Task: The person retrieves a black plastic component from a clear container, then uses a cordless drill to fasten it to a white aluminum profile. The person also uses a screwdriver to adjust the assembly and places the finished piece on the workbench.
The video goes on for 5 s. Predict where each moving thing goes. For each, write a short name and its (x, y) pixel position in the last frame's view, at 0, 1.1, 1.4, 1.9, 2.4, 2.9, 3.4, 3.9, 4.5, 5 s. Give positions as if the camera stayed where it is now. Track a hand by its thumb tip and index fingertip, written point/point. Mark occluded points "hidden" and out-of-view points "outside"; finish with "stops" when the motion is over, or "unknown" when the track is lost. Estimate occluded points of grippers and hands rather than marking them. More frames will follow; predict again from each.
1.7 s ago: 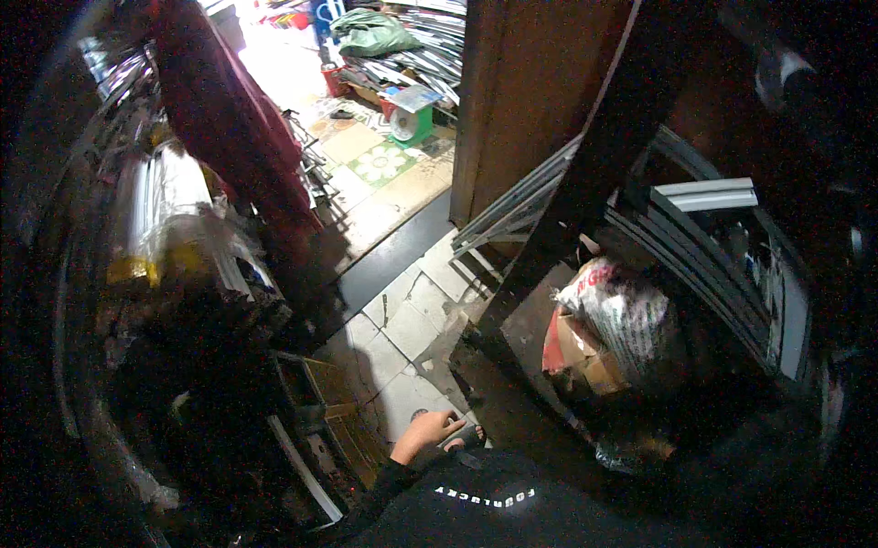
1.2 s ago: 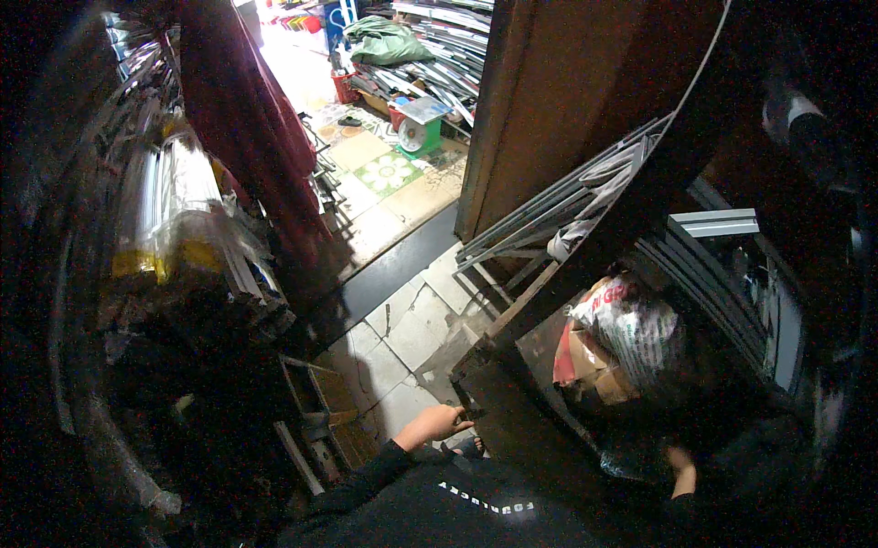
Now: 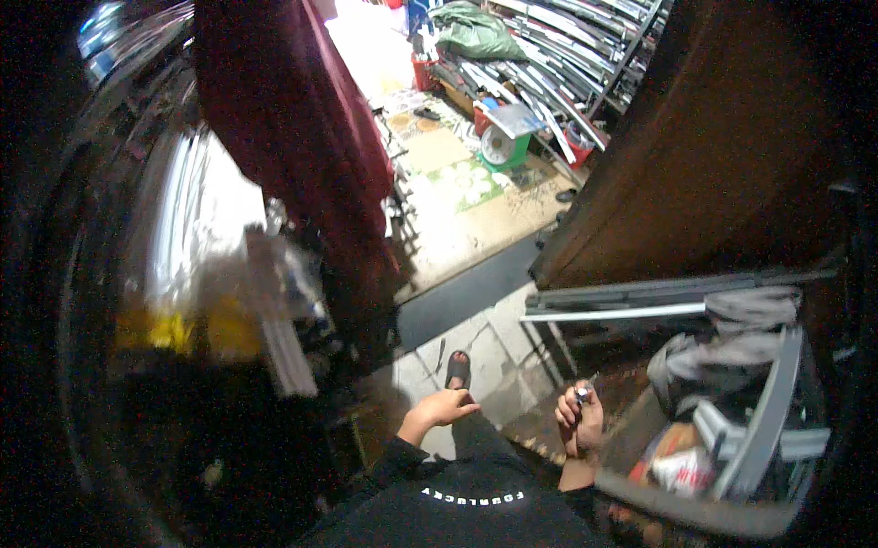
bunch of silver rivets: (584, 395) (537, 76) (485, 40) (430, 17) (399, 5) (383, 1) outside outside outside outside
left hand: (478, 407)/(466, 404) (445, 75)/(443, 80) (441, 60)/(438, 66) (394, 49)/(387, 54) (376, 31)/(371, 35) (366, 27)/(362, 32) (370, 12)/(367, 15) (343, 18)/(339, 23) outside/(345, 2) (332, 1)/(330, 3)
right hand: (588, 389)/(580, 392) (540, 77)/(535, 79) (489, 39)/(485, 44) (434, 18)/(430, 18) (400, 6)/(398, 7) (382, 1)/(381, 2) outside outside outside outside

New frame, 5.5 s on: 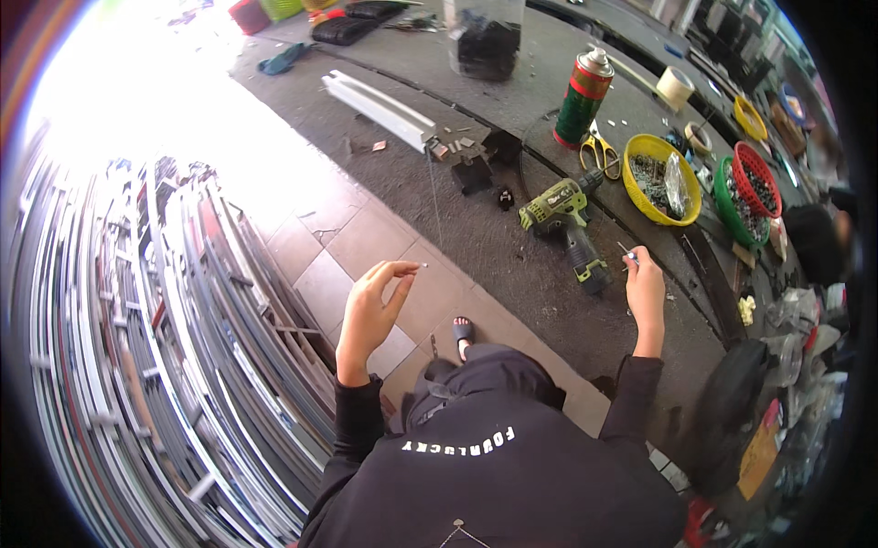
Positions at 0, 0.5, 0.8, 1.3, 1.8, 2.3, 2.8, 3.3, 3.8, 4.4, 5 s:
black plastic end bracket: (472, 175) (472, 175) (472, 175) (472, 175) (472, 175) (472, 175) (472, 178) (449, 178) (438, 155) (437, 163) (433, 162)
thin metal pin: hidden hidden hidden hidden hidden hidden hidden hidden hidden (456, 156) (428, 135)
left hand: (412, 280)/(413, 269) (430, 140)/(438, 139) (427, 123)/(437, 118) (430, 153)/(450, 140) (431, 195)/(450, 178) (433, 193)/(450, 175) (427, 162)/(451, 124) (424, 176)/(463, 137) (422, 158)/(449, 134) (421, 173)/(447, 145) (422, 175)/(439, 148)
right hand: (628, 259)/(632, 259) (613, 246)/(626, 233) (486, 185)/(489, 181) (467, 181)/(471, 180) (453, 183)/(463, 186) (453, 183)/(461, 185) (468, 201)/(477, 163) (432, 188)/(465, 166) (427, 189)/(425, 195) (463, 161)/(458, 161) (429, 142)/(430, 140)

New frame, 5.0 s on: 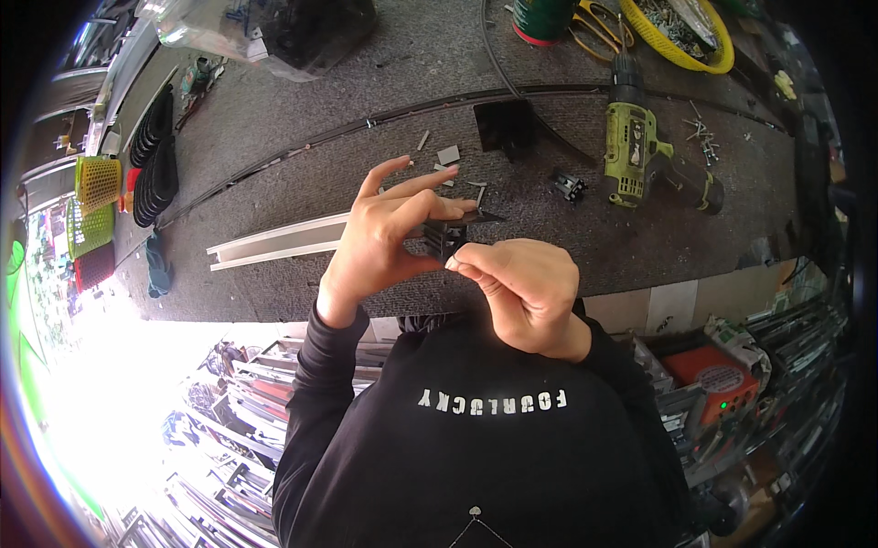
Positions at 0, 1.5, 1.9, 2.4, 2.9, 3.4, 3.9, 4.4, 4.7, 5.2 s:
black plastic end bracket: (453, 234) (427, 236) (465, 175) (474, 185) (479, 186) (491, 205) (487, 211) (506, 218) (505, 210) (478, 217)
thin metal pin: (447, 253) (458, 233) (556, 221) (474, 219) (468, 207) hidden hidden hidden hidden hidden
left hand: (459, 260)/(446, 219) (449, 250)/(460, 189) (462, 154)/(465, 150) (488, 149)/(508, 160) (473, 249)/(513, 155) (453, 222)/(506, 167) (458, 222)/(513, 169) (466, 234)/(531, 142) (412, 256)/(411, 171) (396, 247)/(392, 203)
right hand: (463, 264)/(459, 259) (486, 201)/(473, 248) (522, 238)/(540, 204) (497, 216)/(506, 207) (494, 204)/(502, 192) (500, 210)/(510, 196) (502, 207)/(516, 200) (493, 215)/(503, 172) (490, 243)/(493, 186) (467, 246)/(470, 191)

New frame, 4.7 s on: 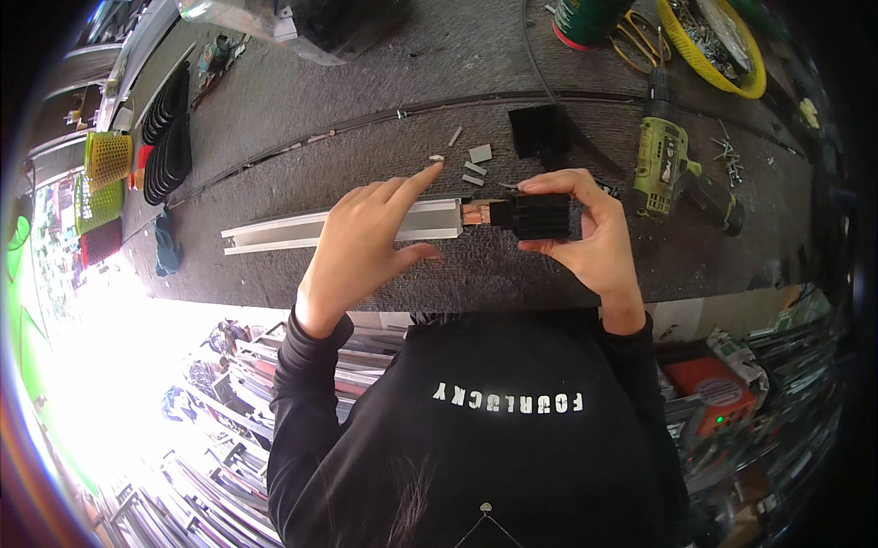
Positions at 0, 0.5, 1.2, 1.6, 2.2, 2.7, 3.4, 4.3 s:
black plastic end bracket: (536, 216) (511, 222) (504, 234) (503, 234) (496, 227) (473, 226) (475, 228) (491, 218)
white aluminum profile: (340, 227) (331, 234) (331, 235) (332, 236) (330, 235) (312, 228) stops
left hand: (436, 254)/(443, 168) (421, 244)/(420, 199) (421, 249)/(426, 205) (425, 252)/(428, 206) (418, 253)/(423, 204) (420, 248)/(414, 199) stops
right hand: (518, 247)/(526, 191) (494, 248)/(503, 194) (491, 257)/(489, 204) (491, 258)/(487, 208) (564, 222)/(466, 174) (485, 200)/(428, 199) (484, 201)/(479, 205) (556, 189)/(494, 194)

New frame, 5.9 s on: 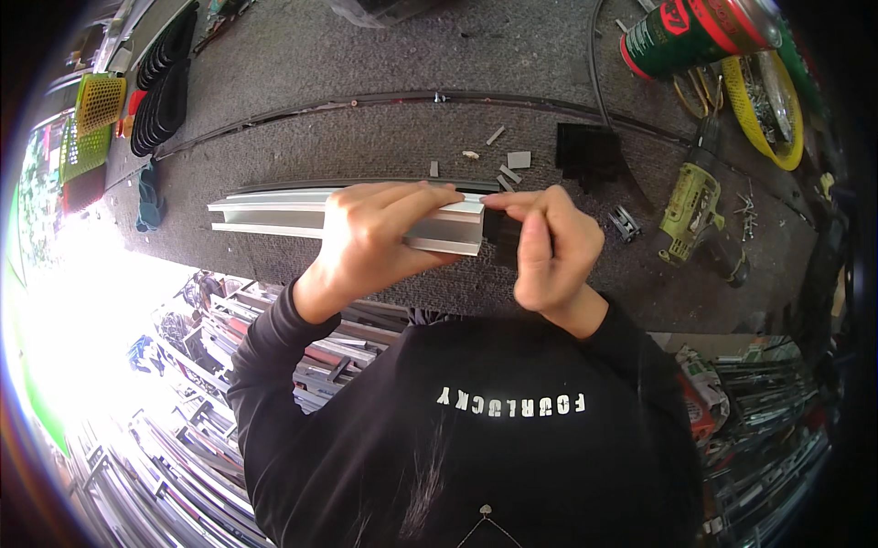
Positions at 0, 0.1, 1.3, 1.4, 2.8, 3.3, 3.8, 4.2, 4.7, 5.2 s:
black plastic end bracket: (505, 238) (510, 239) (512, 234) (511, 232) (507, 227) (508, 236) (508, 228) (510, 222) (496, 218) (487, 234)
white aluminum profile: (346, 216) (347, 216) (341, 217) (342, 217) (324, 235) (328, 247) (333, 241) (340, 235) (343, 224) (356, 223)
yellow-handled scissors: (697, 88) (697, 88) (697, 88) (697, 88) (721, 398) (609, 317) (553, 319) (587, 341) (725, 372) (561, 238)
left hand: (444, 245)/(453, 196) (444, 245)/(452, 194) (441, 232)/(453, 187) (440, 228)/(454, 183) (430, 215)/(431, 182) (438, 221)/(434, 189) (445, 218)/(441, 183) (440, 214)/(432, 176) (435, 214)/(435, 177) (417, 224)/(436, 193)
right hand: (528, 208)/(510, 213) (527, 214)/(513, 216) (660, 155)/(682, 147) (681, 149)/(713, 146) (693, 358)/(676, 328) (577, 327)/(557, 327) (529, 321)/(523, 321) (535, 320)/(523, 310) (675, 329)/(680, 311) (504, 266)/(501, 220)

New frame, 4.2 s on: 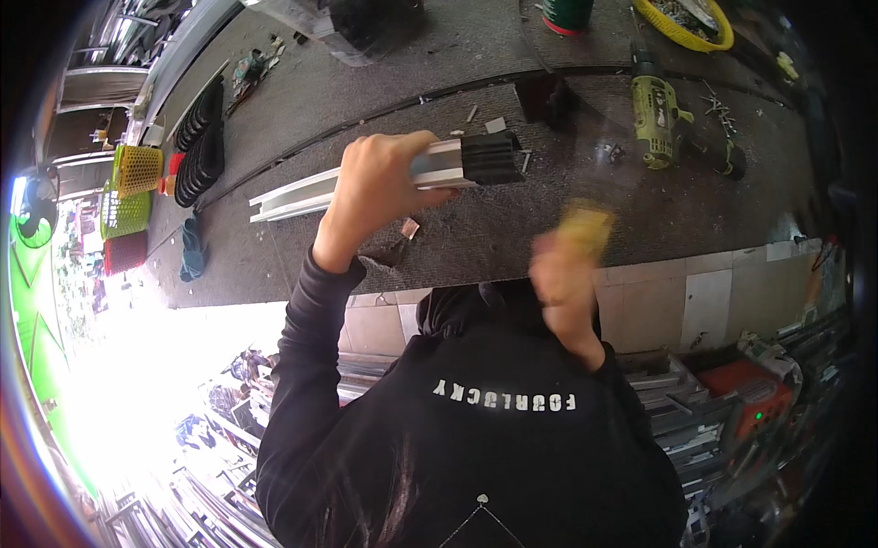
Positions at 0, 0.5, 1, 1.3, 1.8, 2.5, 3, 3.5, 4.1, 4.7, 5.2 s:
black plastic end bracket: (491, 158) (482, 166) (473, 181) (470, 183) (452, 230) (451, 206) (444, 203) (493, 181) stops
white aluminum profile: (354, 185) (355, 184) (359, 185) (358, 186) (345, 200) (334, 196) (334, 200) (377, 184) stops
yellow-handled scissors: (587, 219) (749, 207) (549, 172) (536, 176) (479, 179) (559, 158) (774, 146) (797, 150) stops
single silver rivet: hidden hidden hidden hidden hidden hidden hidden hidden (721, 111) (572, 252) (542, 202)
left hand: (443, 187)/(428, 154) (442, 194)/(433, 159) (428, 206)/(435, 168) (425, 210)/(431, 172) (414, 233)/(401, 215) (405, 227)/(413, 190) (398, 227)/(405, 189) (446, 217)/(442, 159) (770, 473)/(785, 420) (577, 247)/(571, 241) (467, 257)/(487, 243)
right hand: (548, 249)/(536, 248) (694, 227)/(693, 212) (512, 224)/(500, 188) (501, 224)/(493, 191) (462, 240)/(465, 193) (566, 227)/(587, 187) (769, 179)/(778, 159) (738, 137)/(738, 128) (729, 114)/(730, 111) (599, 247)/(593, 238) (567, 228)/(577, 226)

